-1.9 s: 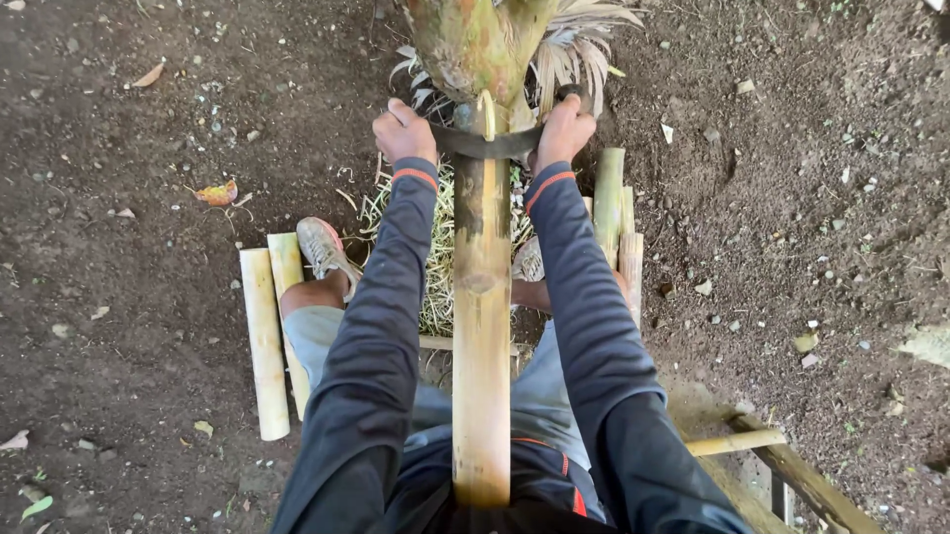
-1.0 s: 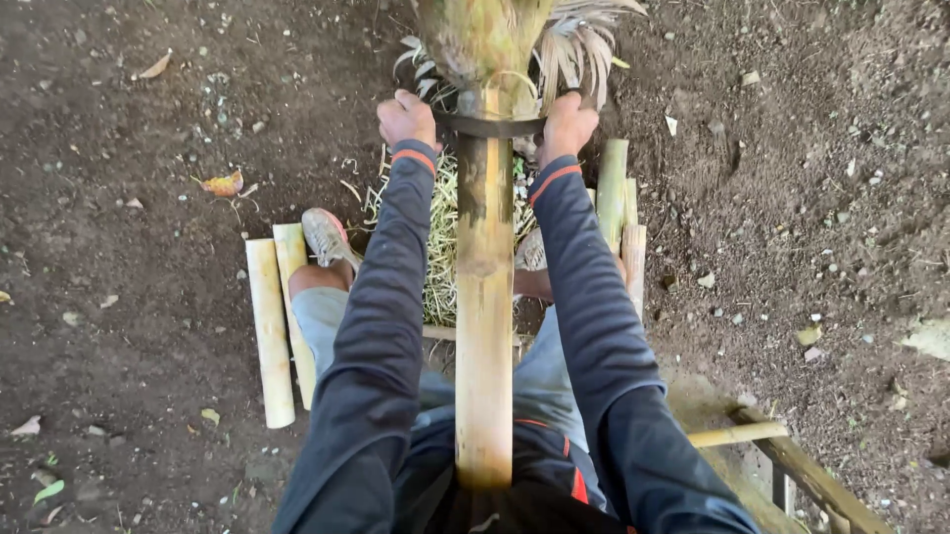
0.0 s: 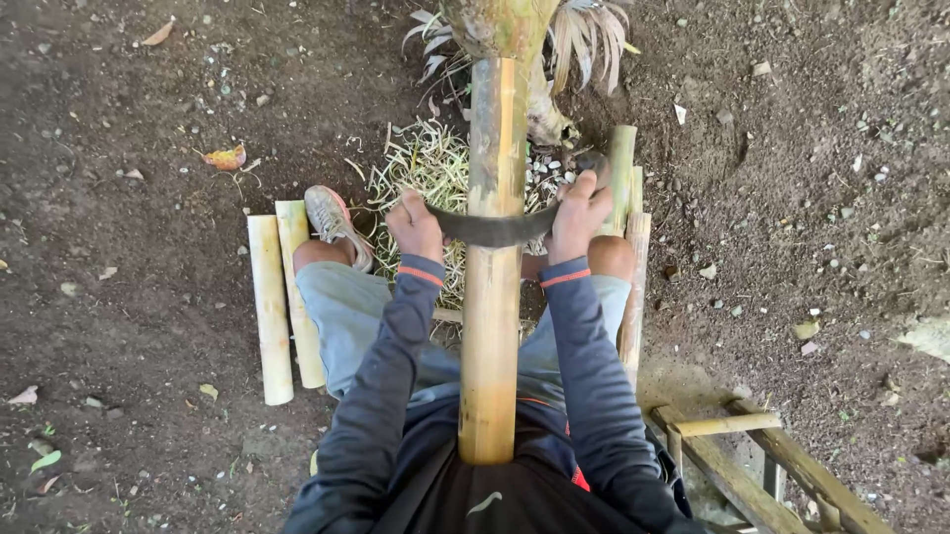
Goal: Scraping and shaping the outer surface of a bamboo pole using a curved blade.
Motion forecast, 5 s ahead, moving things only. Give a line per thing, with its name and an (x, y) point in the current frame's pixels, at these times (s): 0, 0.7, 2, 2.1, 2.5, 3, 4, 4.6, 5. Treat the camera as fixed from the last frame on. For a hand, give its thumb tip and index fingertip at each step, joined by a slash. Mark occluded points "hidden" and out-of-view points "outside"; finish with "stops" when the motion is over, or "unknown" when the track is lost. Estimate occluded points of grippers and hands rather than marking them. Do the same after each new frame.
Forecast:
curved dark blade: (497, 230) (500, 159) (498, 83) (497, 92) (496, 223) (500, 228) (502, 120) (504, 65) (500, 138)
left hand: (408, 186)/(430, 214) (404, 113)/(429, 144) (406, 41)/(420, 68) (405, 58)/(425, 88) (406, 191)/(425, 215) (411, 190)/(427, 211) (407, 85)/(430, 106) (413, 34)/(431, 61) (410, 112)/(432, 132)
right hand: (591, 171)/(583, 171) (595, 100)/(585, 107) (587, 39)/(580, 50) (588, 38)/(576, 53) (580, 150)/(579, 149) (589, 155)/(583, 163) (598, 45)/(598, 64) outside/(600, 14) (595, 62)/(588, 75)

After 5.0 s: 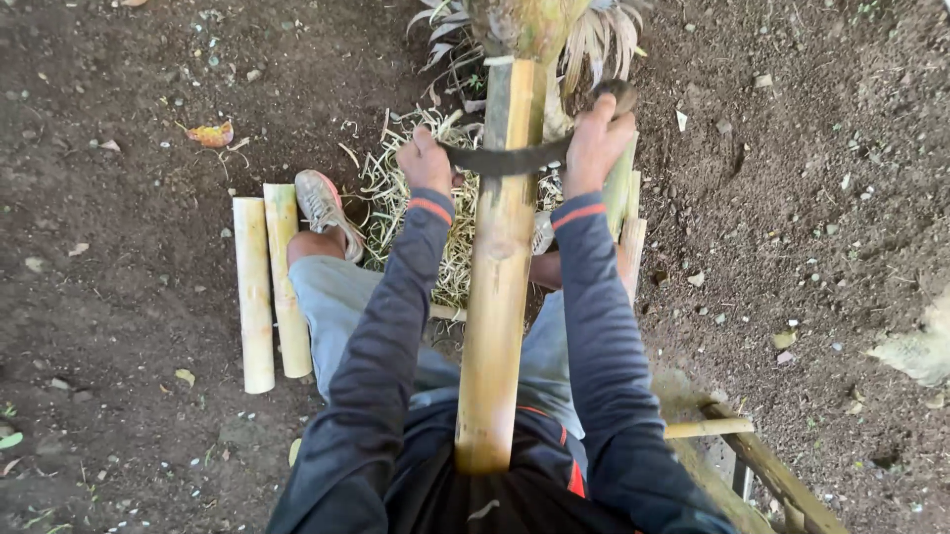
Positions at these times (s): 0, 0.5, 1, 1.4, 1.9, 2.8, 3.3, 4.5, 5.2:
thick bamboo pole: (499, 267) (499, 267) (499, 267) (499, 267) (499, 267) (499, 267) (504, 312) (513, 293) (513, 293)
curved dark blade: (509, 162) (509, 214) (510, 222) (509, 161) (512, 111) (521, 105) (524, 198) (520, 263) (511, 229)
left hand: (418, 128)/(439, 150) (418, 181)/(437, 203) (418, 188)/(433, 208) (414, 128)/(433, 151) (418, 74)/(439, 102) (420, 99)/(445, 135) (494, 367)/(522, 362) (446, 221)/(460, 242) (441, 178)/(454, 204)
right hand: (612, 94)/(602, 105) (607, 144)/(616, 143) (604, 148)/(601, 153) (609, 88)/(605, 103) (622, 35)/(619, 55) (615, 71)/(604, 80) (610, 167)/(599, 167) (606, 211)/(595, 217) (591, 183)/(575, 191)

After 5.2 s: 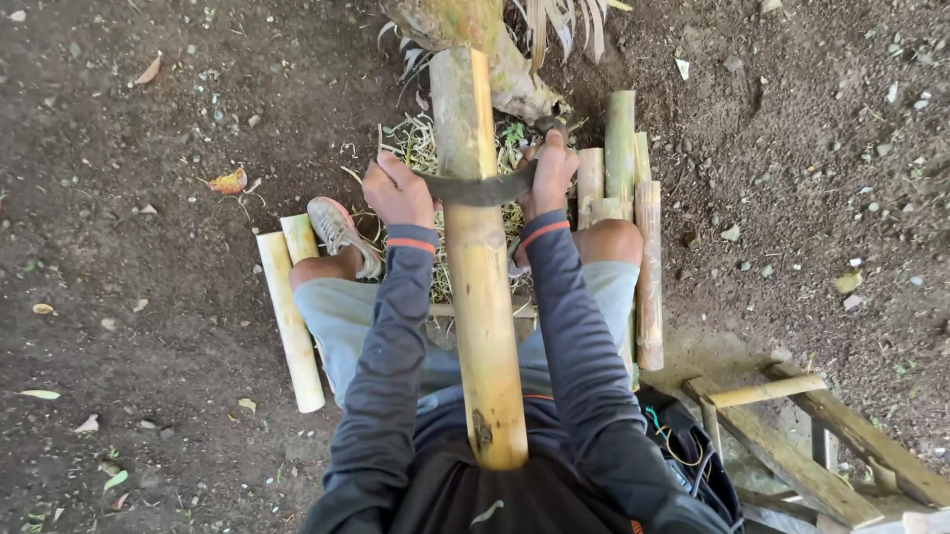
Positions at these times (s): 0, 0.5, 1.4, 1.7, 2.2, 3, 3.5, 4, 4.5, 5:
curved dark blade: (478, 191) (474, 115) (465, 58) (472, 89) (487, 202) (490, 171) (487, 152) (482, 84) (476, 57) (482, 122)
left hand: (385, 152)/(407, 176) (376, 66)/(391, 94) (364, 20)/(381, 48) (380, 40)/(400, 72) (397, 173)/(420, 194) (395, 136)/(416, 158) (390, 108)/(412, 134) (380, 36)/(400, 64) (374, 18)/(397, 43) (385, 90)/(398, 107)
right hand: (558, 130)/(544, 142) (545, 61)/(541, 68) outside (540, 39)/(533, 46) (568, 136)/(557, 148) (571, 116)/(558, 126) (574, 88)/(565, 100) (569, 22)/(563, 36) (551, 1)/(549, 15) (561, 73)/(557, 84)

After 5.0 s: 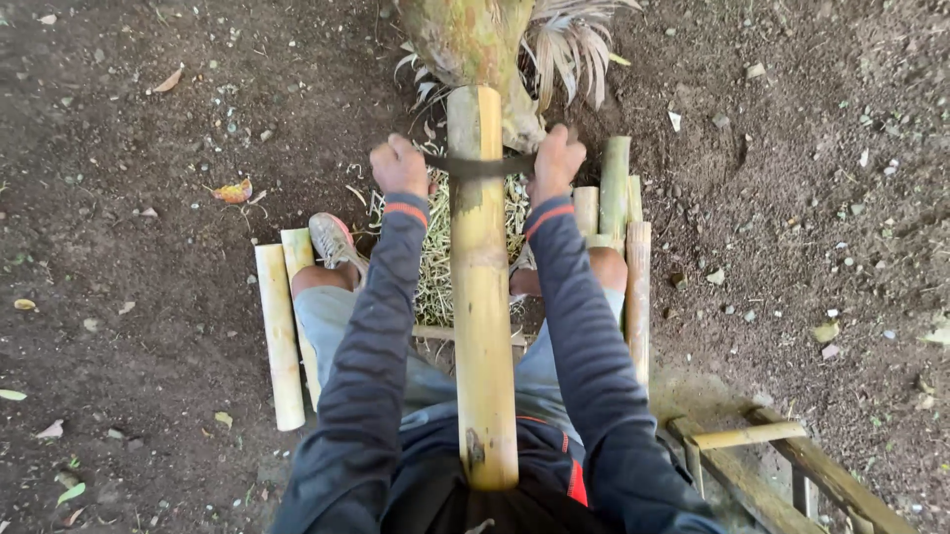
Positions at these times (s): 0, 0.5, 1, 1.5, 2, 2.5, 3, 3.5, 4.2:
curved dark blade: (482, 166) (490, 246) (489, 222) (487, 170) (489, 112) (486, 148) (488, 232) (491, 152) (492, 208)
left hand: (391, 130)/(402, 146) (400, 216)/(418, 238) (398, 186)/(417, 208) (396, 126)/(415, 149) (398, 60)/(418, 87) (394, 104)/(412, 132) (398, 193)/(419, 219) (404, 105)/(420, 132) (410, 159)/(418, 180)
right hand: (561, 126)/(557, 135) (572, 183)/(567, 194) (575, 161)/(567, 167) (580, 113)/(565, 127) (586, 56)/(570, 74) (574, 96)/(567, 109) (575, 171)/(556, 189) (585, 100)/(572, 111) (567, 156)/(553, 162)

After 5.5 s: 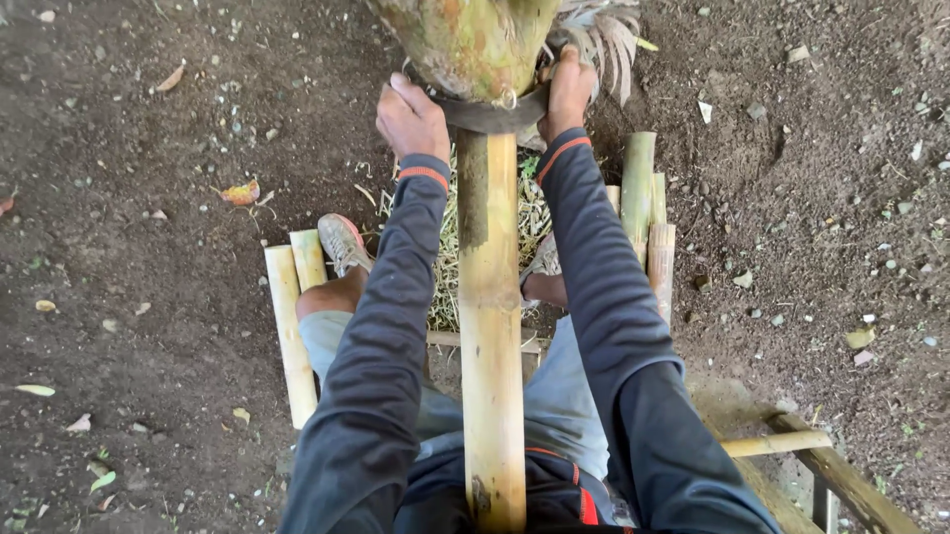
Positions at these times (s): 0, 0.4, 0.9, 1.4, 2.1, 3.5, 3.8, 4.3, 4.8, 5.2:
curved dark blade: (491, 119) (491, 174) (498, 281) (497, 273) (492, 205) (493, 124) (494, 198) (499, 252) (501, 210) (497, 161)
left hand: (399, 74)/(412, 94) (394, 138)/(414, 154) (411, 251)/(431, 269) (400, 236)/(420, 257) (399, 173)/(419, 194) (402, 97)/(416, 117) (401, 177)/(421, 197) (410, 227)/(423, 242) (411, 187)/(427, 202) (407, 135)/(428, 155)
right hand: (574, 45)/(564, 60) (586, 114)/(574, 124) (597, 212)/(586, 222) (591, 199)/(578, 210) (589, 134)/(576, 148) (583, 78)/(575, 85) (585, 136)/(578, 147) (592, 170)/(585, 177) (592, 128)/(585, 140) (597, 74)/(598, 88)

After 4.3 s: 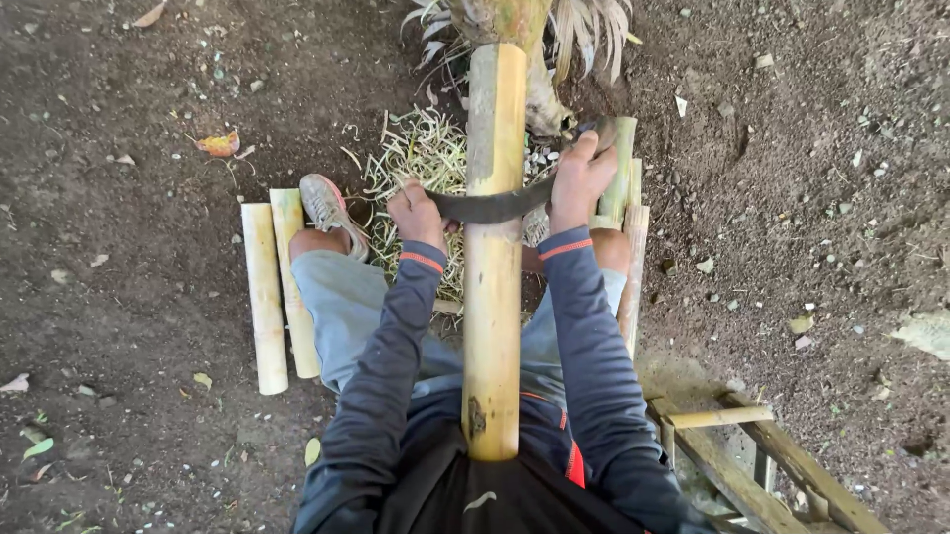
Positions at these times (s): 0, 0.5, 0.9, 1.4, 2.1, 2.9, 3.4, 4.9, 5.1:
thick bamboo pole: (493, 254) (493, 254) (493, 254) (493, 254) (493, 254) (510, 284) (496, 272) stops
curved dark blade: (497, 208) (500, 169) (497, 122) (501, 73) (496, 102) (521, 201) (513, 237) (515, 78) (507, 74)
left hand: (410, 178)/(423, 195) (412, 140)/(427, 157) (410, 88)/(430, 111) (409, 39)/(432, 64) (401, 65)/(422, 84) (531, 299)/(512, 272) (447, 210)/(458, 229) (446, 25)/(454, 57) (438, 23)/(446, 61)
right hand: (591, 131)/(583, 139) (593, 91)/(584, 105) (600, 40)/(597, 58) (601, 2)/(597, 24) (598, 41)/(588, 60) (612, 165)/(602, 170) (593, 176)/(584, 187) (590, 34)/(579, 49) (583, 26)/(570, 42)

